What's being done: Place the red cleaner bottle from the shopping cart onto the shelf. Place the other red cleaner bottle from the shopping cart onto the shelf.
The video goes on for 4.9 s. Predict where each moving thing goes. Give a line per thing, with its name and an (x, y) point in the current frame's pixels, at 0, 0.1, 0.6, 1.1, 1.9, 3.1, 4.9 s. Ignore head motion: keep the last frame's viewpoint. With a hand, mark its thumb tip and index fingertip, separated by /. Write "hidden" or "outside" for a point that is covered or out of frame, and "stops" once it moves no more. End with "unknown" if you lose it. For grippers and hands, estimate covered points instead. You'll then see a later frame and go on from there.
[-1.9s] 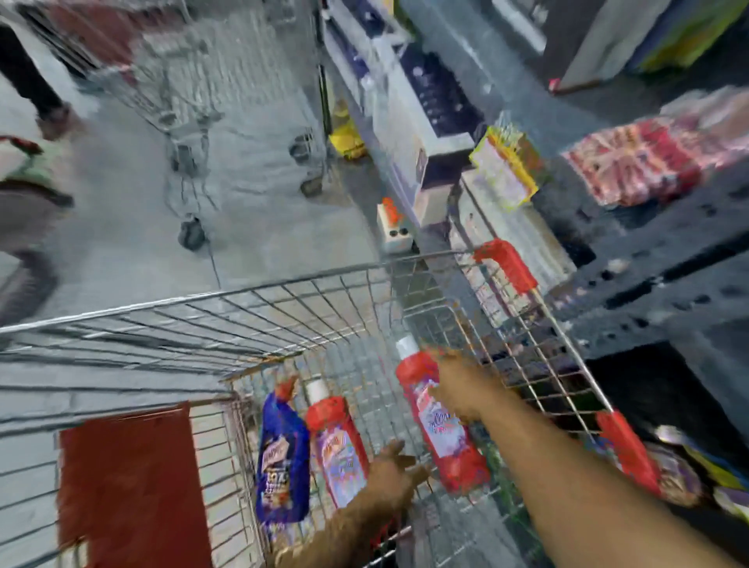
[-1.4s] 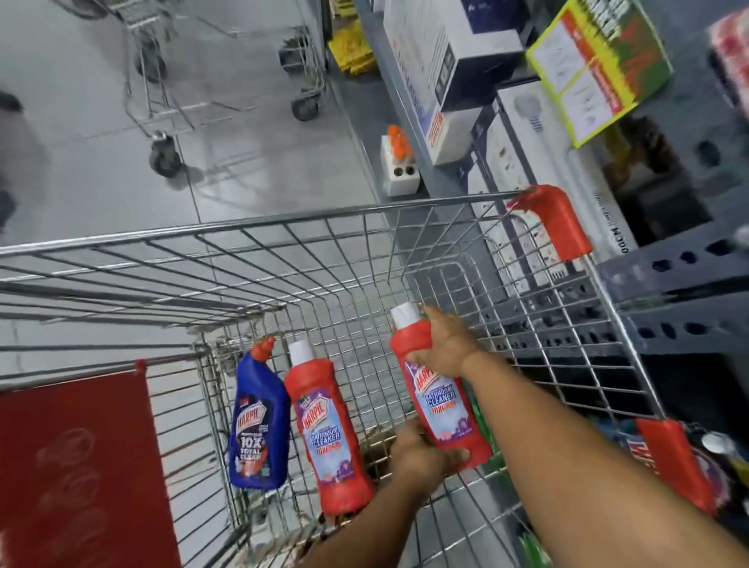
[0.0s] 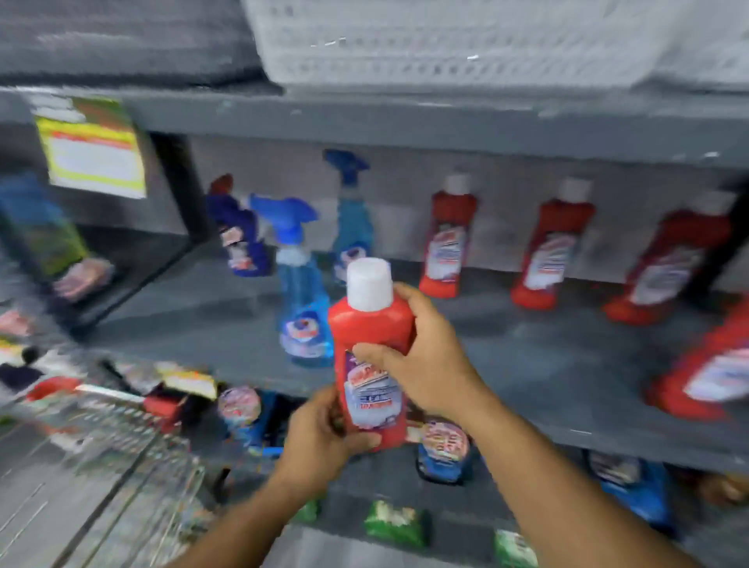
red cleaner bottle with white cap: (372, 363) (454, 347) (605, 331) (588, 362) stops
left hand: (373, 451)/(363, 402) (443, 436)/(439, 390) (591, 394)/(569, 350) (334, 424)/(319, 394) outside (34, 538)/(7, 509) outside
right hand: (355, 354)/(375, 286) (447, 338)/(479, 273) (616, 317)/(658, 267) (611, 329)/(626, 286) outside outside (191, 378)/(204, 340)

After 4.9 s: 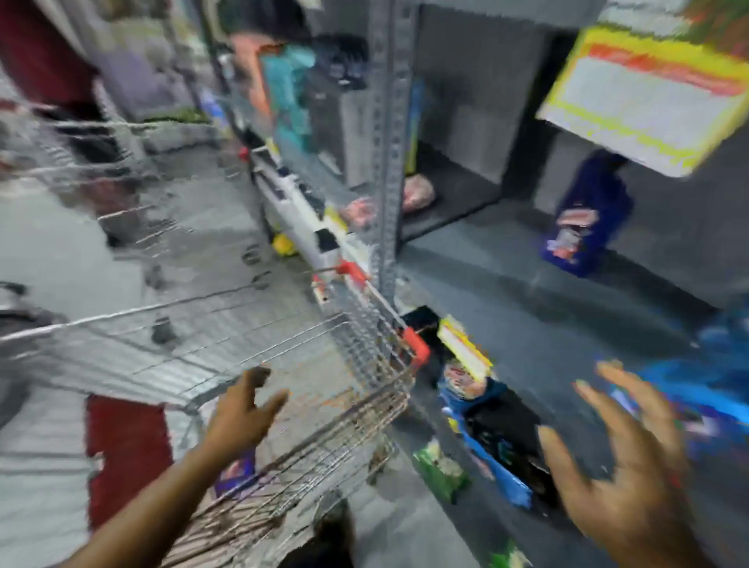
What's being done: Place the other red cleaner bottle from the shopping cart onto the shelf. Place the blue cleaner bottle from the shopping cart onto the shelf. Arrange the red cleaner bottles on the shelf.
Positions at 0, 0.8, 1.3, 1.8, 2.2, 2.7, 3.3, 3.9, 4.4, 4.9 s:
blue cleaner bottle with orange cap: (235, 471) (233, 452) (245, 417) (317, 312) (492, 274) (531, 279) (512, 277) (493, 277) stops
left hand: (286, 397)/(272, 378) (223, 480)/(226, 471) (233, 462)/(227, 449) (301, 370)/(303, 338) (459, 332)/(460, 296) (496, 324)/(501, 296) (448, 298)/(491, 272) (503, 382)/(556, 349) (554, 411)/(595, 363) outside
right hand: (539, 417)/(563, 372) (226, 421)/(239, 419) (240, 396)/(251, 392) (318, 305)/(320, 281) (496, 265)/(517, 232) (532, 269)/(568, 242) (499, 322)/(520, 302) (632, 491)/(684, 443) (639, 478)/(719, 459) outside

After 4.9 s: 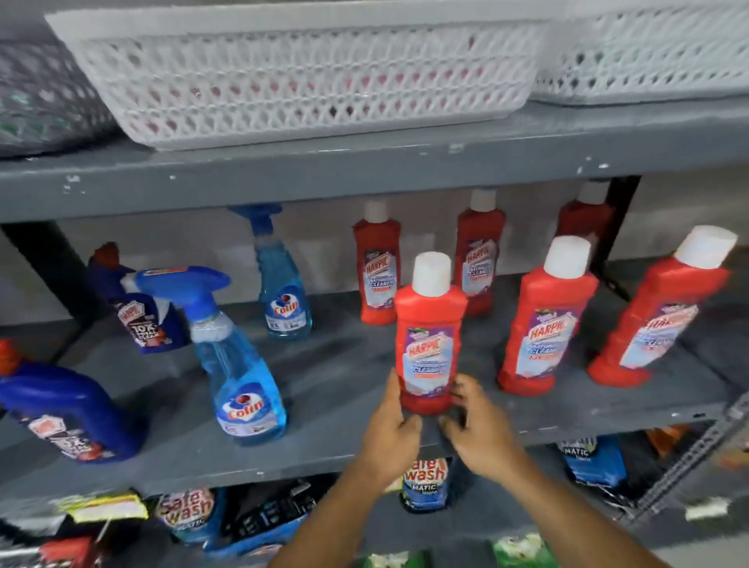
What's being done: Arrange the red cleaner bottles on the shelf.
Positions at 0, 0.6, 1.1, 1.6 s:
red cleaner bottle with white cap: (547, 324) (547, 324) (517, 337) (504, 334)
red cleaner bottle with white cap: (428, 342) (386, 355) stops
left hand: (412, 423)/(410, 365) (390, 471)/(390, 406) (506, 421)/(524, 367) (510, 426)/(507, 371)
right hand: (444, 424)/(442, 377) (497, 423)/(506, 378) (541, 415)/(537, 361) (549, 422)/(547, 366)

